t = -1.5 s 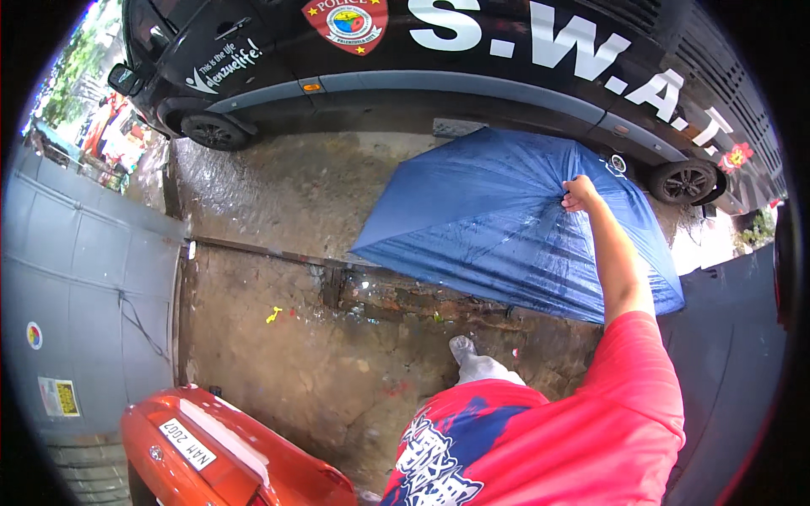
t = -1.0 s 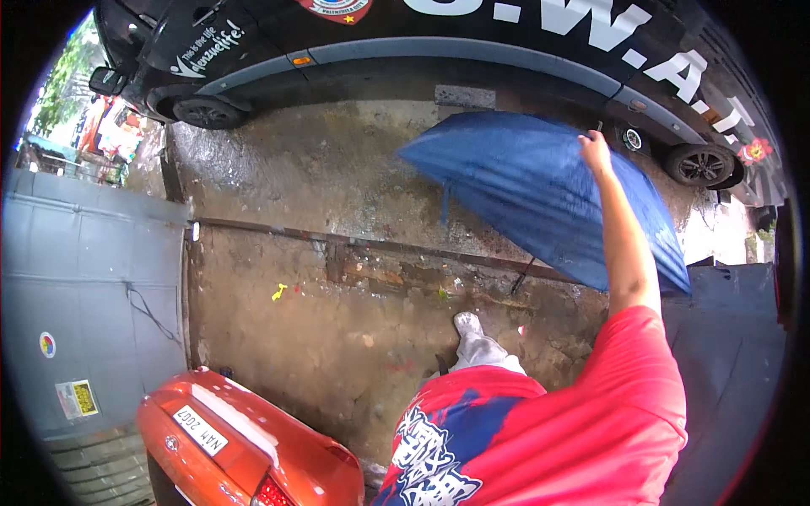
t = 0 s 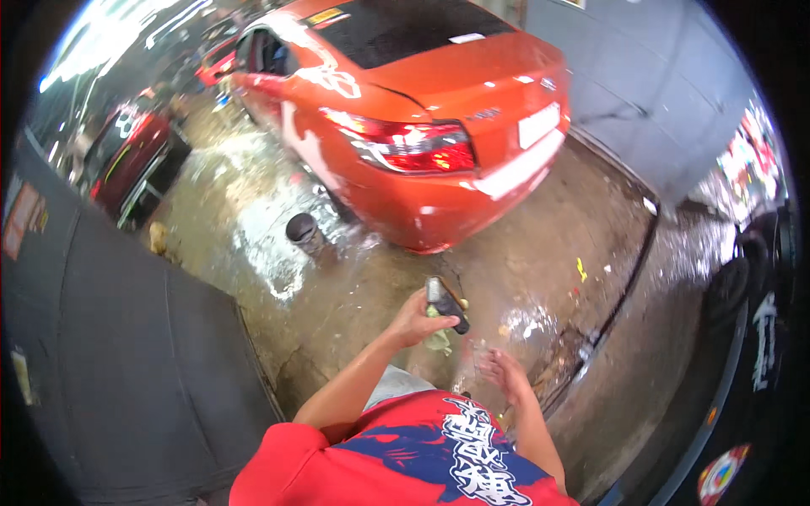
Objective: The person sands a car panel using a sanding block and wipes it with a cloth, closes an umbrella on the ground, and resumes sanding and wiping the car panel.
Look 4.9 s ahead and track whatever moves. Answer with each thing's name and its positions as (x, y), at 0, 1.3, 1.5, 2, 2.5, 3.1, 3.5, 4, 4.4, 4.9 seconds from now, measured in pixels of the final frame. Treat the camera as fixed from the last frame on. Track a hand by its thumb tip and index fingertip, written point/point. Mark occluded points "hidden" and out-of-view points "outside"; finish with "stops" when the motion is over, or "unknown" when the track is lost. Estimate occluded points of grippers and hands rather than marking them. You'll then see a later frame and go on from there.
dark sanding block: (447, 305) (239, 256) (249, 244) (305, 257) (316, 261) (297, 222) (311, 184) (331, 187) (327, 191) (333, 185)
green cloth: (437, 336) (331, 208) (316, 219) (303, 236) (291, 195) (274, 126) (313, 67) (316, 69) (326, 77) (338, 66)
left hand: (456, 319)/(453, 300) (238, 248)/(238, 255) (249, 236)/(248, 244) (301, 254)/(307, 260) (310, 261)/(319, 264) (292, 214)/(297, 219) (301, 177)/(309, 184) (318, 182)/(326, 190) stops
right hand: (498, 353)/(486, 352) (329, 197)/(327, 204) (311, 215)/(313, 219) (301, 237)/(305, 233) (319, 245)/(322, 245) (279, 117)/(273, 121) (320, 62)/(309, 66) (323, 78)/(313, 72) (327, 81)/(323, 78) (342, 67)/(335, 66)

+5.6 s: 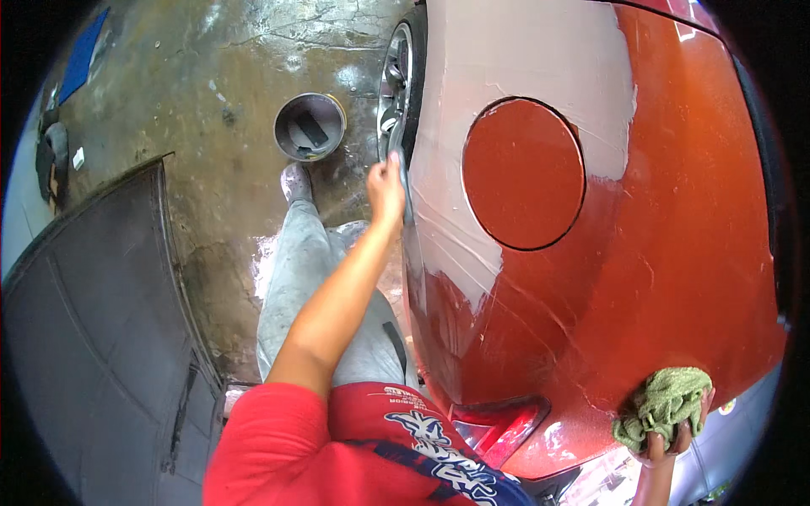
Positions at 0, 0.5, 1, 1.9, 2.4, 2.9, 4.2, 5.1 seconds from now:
dark sanding block: (402, 186) (419, 223) (402, 185) (403, 184) (425, 236) (400, 177) (397, 181) (426, 204)
green cloth: (663, 407) (662, 409) (665, 398) (666, 396) (665, 404) (666, 391) (664, 397) (665, 401)
left hand: (396, 155)/(397, 171) (412, 191)/(411, 198) (394, 155)/(399, 170) (397, 158)/(401, 177) (408, 196)/(406, 203) (399, 152)/(402, 174) (399, 158)/(398, 170) (415, 166)/(410, 176)
right hand: (649, 426)/(663, 428) (644, 425)/(657, 427) (633, 424)/(660, 421) (632, 421)/(660, 416) (633, 428)/(661, 421) (635, 423)/(665, 416) (633, 434)/(665, 424) (632, 424)/(666, 428)

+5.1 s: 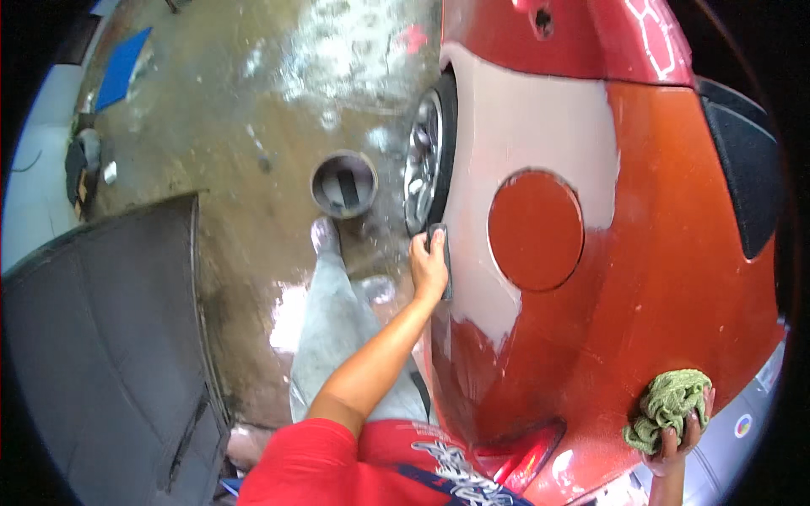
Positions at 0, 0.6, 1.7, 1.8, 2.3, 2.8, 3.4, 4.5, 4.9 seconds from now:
dark sanding block: (443, 261) (433, 252) (418, 231) (437, 254) (383, 267) (306, 300) (239, 321) (214, 348) (205, 344)
green cloth: (668, 409) (650, 399) (666, 399) (668, 406) (684, 385) (597, 335) (422, 249) (229, 339) (223, 332)
left hand: (434, 227)/(428, 236) (426, 219)/(424, 231) (419, 206)/(416, 216) (428, 220)/(423, 227) (377, 245)/(389, 251) (302, 276)/(313, 282) (228, 303)/(241, 303) (201, 325)/(218, 324) (190, 324)/(206, 324)
right hand: (641, 436)/(671, 429) (624, 431)/(649, 423) (640, 435)/(665, 424) (642, 437)/(669, 424) (659, 421)/(685, 405) (592, 363)/(582, 340) (424, 274)/(423, 269) (442, 226)/(453, 189) (437, 288)/(442, 259)

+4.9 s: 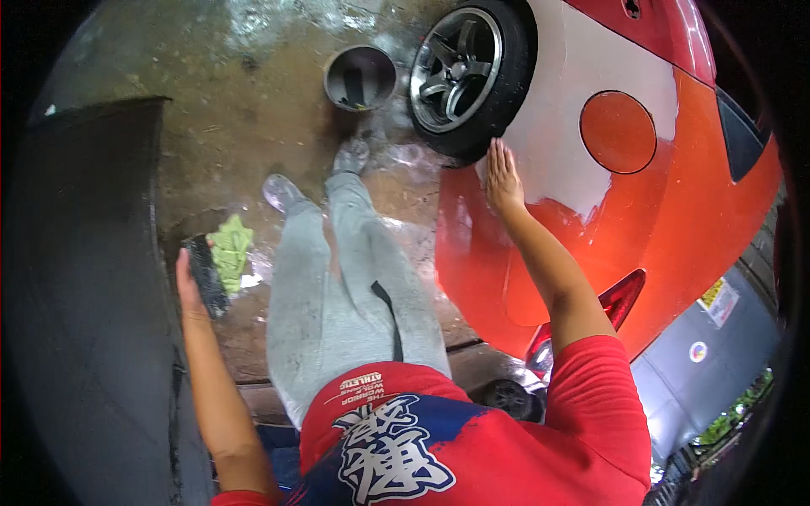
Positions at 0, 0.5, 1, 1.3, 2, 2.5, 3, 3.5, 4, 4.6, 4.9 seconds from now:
dark sanding block: (206, 275) (180, 299) (204, 19) outside hidden hidden hidden hidden outside (689, 32) (682, 67)
green cloth: (230, 250) (204, 272) (265, 22) outside hidden hidden hidden hidden outside (664, 17) (667, 54)
left hand: (181, 250)/(205, 244) (142, 266)/(179, 257) outside unknown
right hand: (483, 180)/(489, 153) (410, 309)/(414, 307) (402, 162)/(398, 165) outside unknown

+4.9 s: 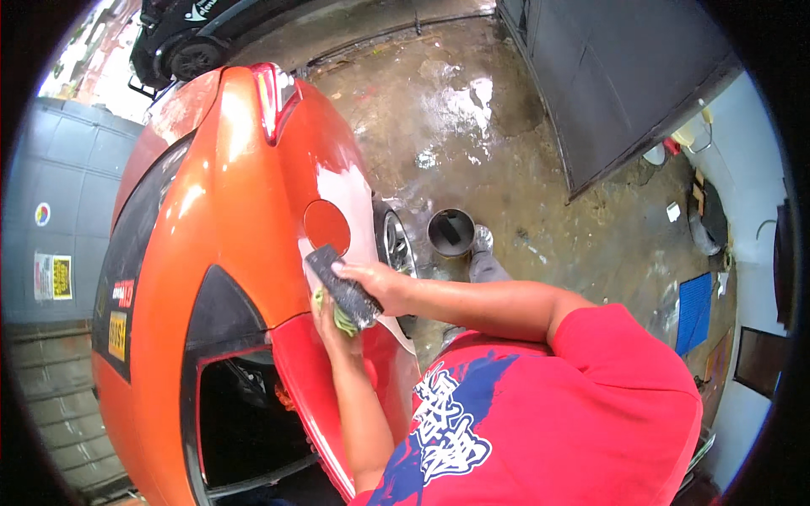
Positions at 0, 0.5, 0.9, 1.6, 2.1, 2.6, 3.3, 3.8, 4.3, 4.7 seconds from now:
dark sanding block: (343, 286) (397, 242) (378, 216) (371, 248) (369, 236) (381, 219) (378, 221) (375, 214) (371, 235) (373, 233)
green cloth: (334, 312) (248, 203) (251, 202) (248, 203) (252, 199) (259, 193) (260, 193) (261, 192) (256, 200) (256, 199)
left hand: (326, 297)/(324, 284) (264, 218)/(265, 182) (267, 228)/(265, 196) (258, 220)/(259, 203) (258, 215)/(262, 198) (266, 211)/(268, 194) unknown
right hand: (336, 268)/(328, 284) (390, 229)/(392, 239) (375, 204)/(381, 213) (366, 230)/(371, 235) (368, 218)/(375, 227) (378, 210)/(387, 219) (374, 209)/(380, 217) (374, 204)/(382, 212) (367, 218)/(373, 227) (368, 222)/(374, 230)

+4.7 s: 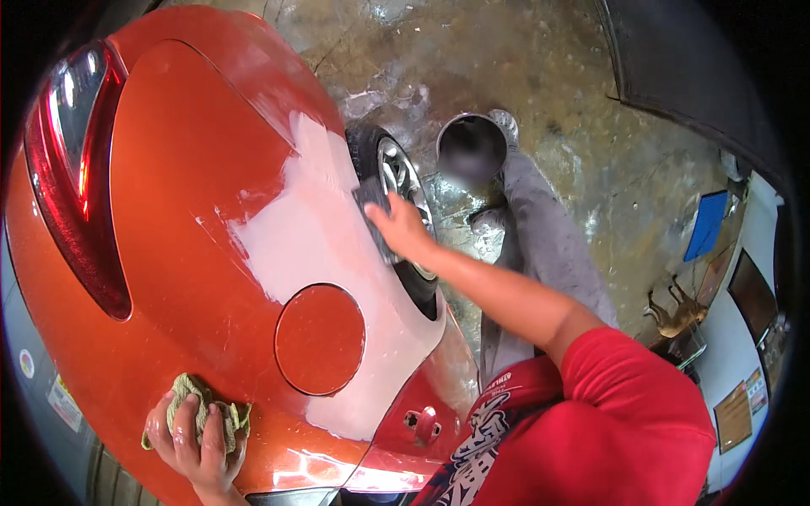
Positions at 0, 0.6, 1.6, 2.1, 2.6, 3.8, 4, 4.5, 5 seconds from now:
dark sanding block: (378, 220) (379, 187) (382, 232) (370, 195) (363, 156) (376, 235) (381, 174) (381, 207) (379, 166)
right hand: (367, 207)/(377, 205) (371, 179)/(385, 180) (368, 210)/(377, 205) (358, 174)/(371, 176) (348, 148)/(366, 150) (365, 208)/(376, 205) (369, 168)/(383, 169) (373, 199)/(386, 200) (364, 156)/(371, 156)

